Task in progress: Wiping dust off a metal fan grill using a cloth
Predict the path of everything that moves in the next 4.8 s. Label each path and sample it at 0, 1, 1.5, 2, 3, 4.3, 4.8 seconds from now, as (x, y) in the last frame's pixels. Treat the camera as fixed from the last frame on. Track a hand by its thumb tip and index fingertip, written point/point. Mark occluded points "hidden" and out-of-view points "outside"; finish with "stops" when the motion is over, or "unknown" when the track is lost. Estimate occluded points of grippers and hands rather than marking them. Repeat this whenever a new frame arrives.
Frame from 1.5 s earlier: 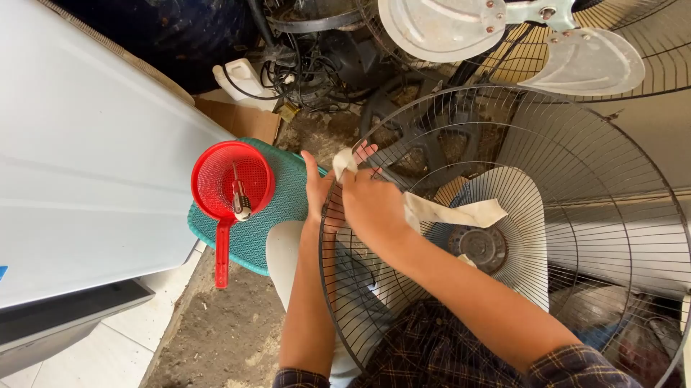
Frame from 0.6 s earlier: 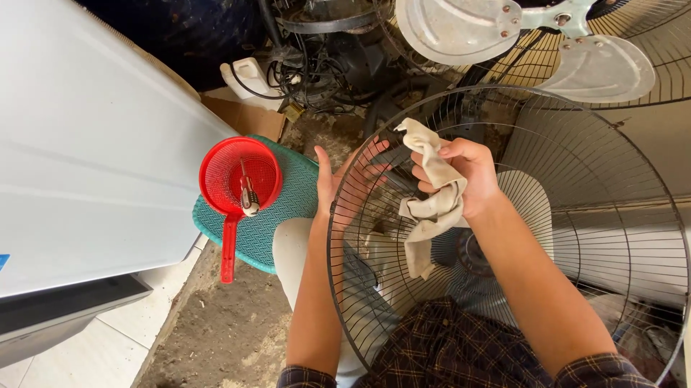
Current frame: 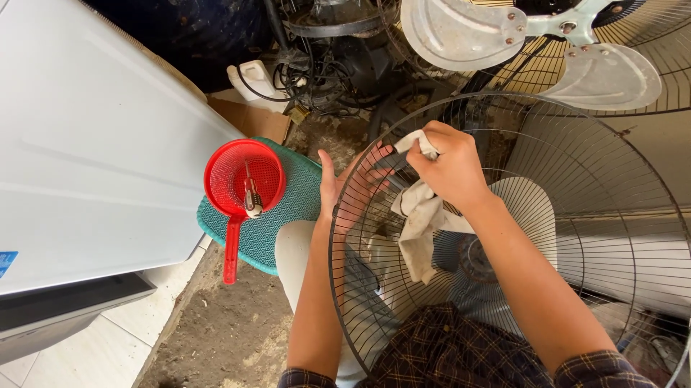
off-white cloth: (423, 207) (433, 217) (424, 213) (422, 214) (420, 239) (420, 214) (422, 219)
right hand: (418, 141)/(425, 163) (364, 177)/(359, 165) (353, 226)/(348, 216) (357, 230)/(343, 221) (351, 280)/(331, 266) (351, 222)/(339, 204) (351, 225)/(337, 199)

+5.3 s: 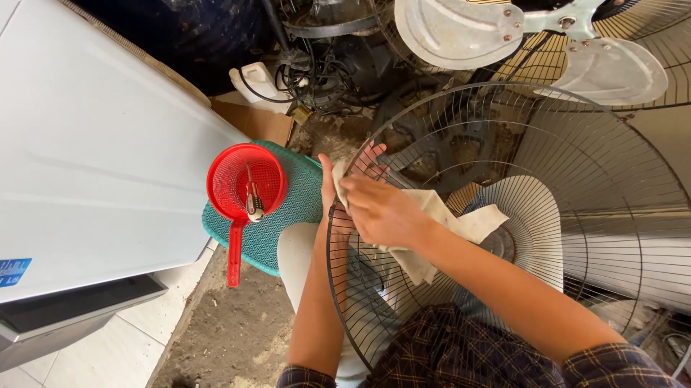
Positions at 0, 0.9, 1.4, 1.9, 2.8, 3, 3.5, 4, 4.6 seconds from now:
off-white cloth: (425, 221) (393, 206) (423, 214) (425, 216) (420, 215) (421, 220) (421, 221) (423, 221) (426, 229)
left hand: (373, 167)/(347, 166) (313, 156)/(368, 140) (327, 166)/(355, 151) (340, 197)/(343, 183) (326, 196)/(331, 176) (327, 195)/(333, 175) (329, 186)/(340, 166) (332, 174)/(352, 154) (337, 174)/(367, 159)
right hand: (368, 202)/(363, 207) (378, 157)/(371, 131) (347, 188)/(336, 182) (347, 181)/(343, 176) (341, 216)/(333, 207) (343, 195)/(339, 189) (336, 201)/(336, 195) (336, 208)/(337, 206) (343, 191)/(343, 186)

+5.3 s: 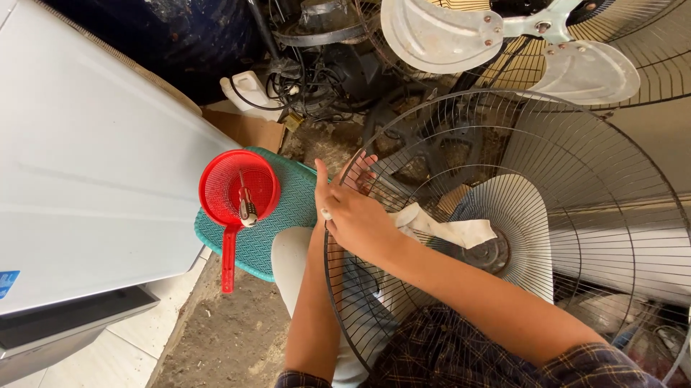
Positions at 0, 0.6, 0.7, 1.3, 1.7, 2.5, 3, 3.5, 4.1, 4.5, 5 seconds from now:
off-white cloth: (418, 222) (421, 222) (416, 237) (397, 230) (418, 221) (417, 222) (405, 203) (409, 233) (411, 225) (408, 232) (408, 222)
left hand: (333, 170)/(361, 163) (316, 165)/(355, 154) (317, 165)/(355, 157) (316, 159)/(367, 152) (317, 156)/(367, 150) (322, 169)/(363, 161) (318, 162)/(368, 153) (317, 159)/(371, 145) (307, 169)/(349, 161) (309, 166)/(361, 157) (309, 165)/(367, 151)
right hand: (330, 214)/(328, 206) (337, 207)/(339, 203) (345, 184)/(350, 182) (354, 169)/(363, 168) (325, 219)/(331, 217) (325, 220)/(328, 218) (399, 128)/(408, 126) (343, 195)/(349, 192) (330, 220)/(330, 218) (342, 208)/(343, 207) (335, 241)/(341, 238)

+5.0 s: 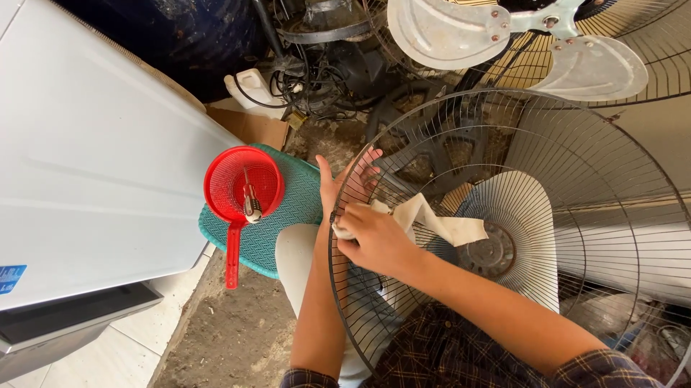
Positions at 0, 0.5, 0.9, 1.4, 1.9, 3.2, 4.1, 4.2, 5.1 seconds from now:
off-white cloth: (412, 218) (414, 220) (410, 230) (412, 237) (413, 241) (413, 242) (395, 247) (394, 248) (423, 223)
left hand: (314, 161)/(372, 148) (326, 157)/(375, 142) (330, 159)/(375, 144) (326, 159)/(375, 147) stops
right hand: (340, 237)/(345, 234) (342, 235)/(330, 226) (339, 249)/(330, 241) (336, 262)/(329, 254) (338, 257)/(333, 250) (357, 279)/(356, 272) (381, 240)/(396, 224) (382, 256)/(397, 238) (450, 194)/(446, 188)

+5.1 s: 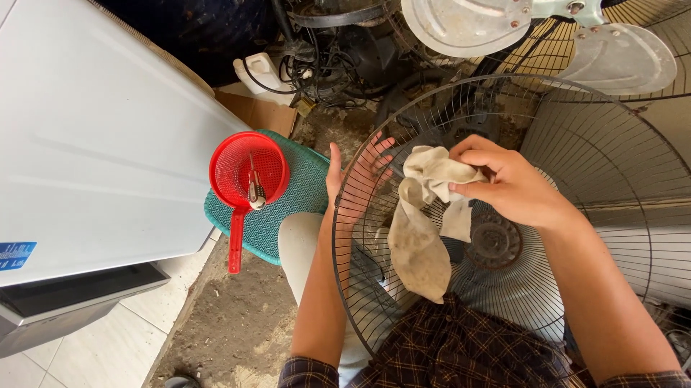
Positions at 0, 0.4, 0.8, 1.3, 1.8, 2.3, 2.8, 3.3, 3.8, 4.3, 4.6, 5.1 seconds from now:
off-white cloth: (426, 217) (416, 234) (403, 232) (413, 234) (410, 256) (409, 267) (410, 270) (411, 259) (414, 249) (414, 236) (416, 235) (405, 246)
right hand: (455, 188)/(452, 181) (376, 218)/(364, 210) (349, 255)/(341, 249) (353, 239)/(348, 227) (357, 256)/(340, 233) (352, 262)/(339, 234) (348, 262)/(336, 232) (350, 251)/(338, 221) (355, 232)/(353, 212) (355, 224)/(350, 205) (346, 214)/(350, 194) (338, 220)/(343, 201)

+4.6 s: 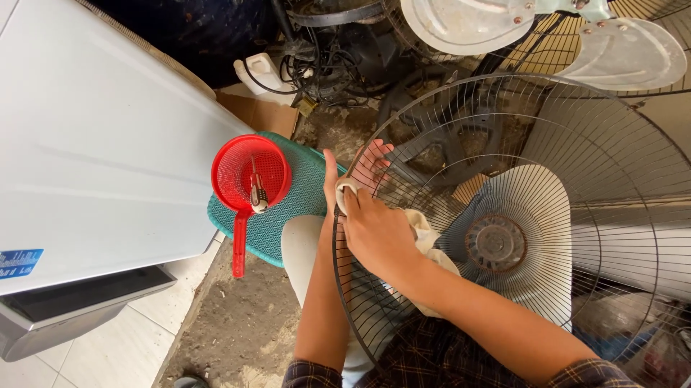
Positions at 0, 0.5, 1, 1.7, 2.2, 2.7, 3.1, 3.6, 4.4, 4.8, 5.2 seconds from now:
off-white cloth: (419, 239) (408, 251) (409, 239) (409, 243) (411, 242) (419, 238) (425, 240) (413, 260) (419, 299) (432, 257) (411, 233)
left hand: (325, 155)/(381, 140) (320, 159)/(377, 142) (325, 156)/(380, 144) (322, 155)/(379, 143) (323, 155)/(375, 139) (319, 154)/(373, 139) (322, 153)/(378, 137) (318, 155)/(372, 141) (334, 152)/(376, 137) (347, 246)/(352, 211) (341, 239)/(339, 169)
right hand: (348, 220)/(351, 198) (339, 225)/(344, 206) (342, 219)/(347, 197) (341, 211)/(347, 190) (345, 215)/(349, 188) (374, 223)/(372, 203) (431, 193)/(420, 198) (359, 221)/(352, 205) (380, 298)/(375, 286) (423, 196)/(421, 182) (384, 197)/(369, 181)

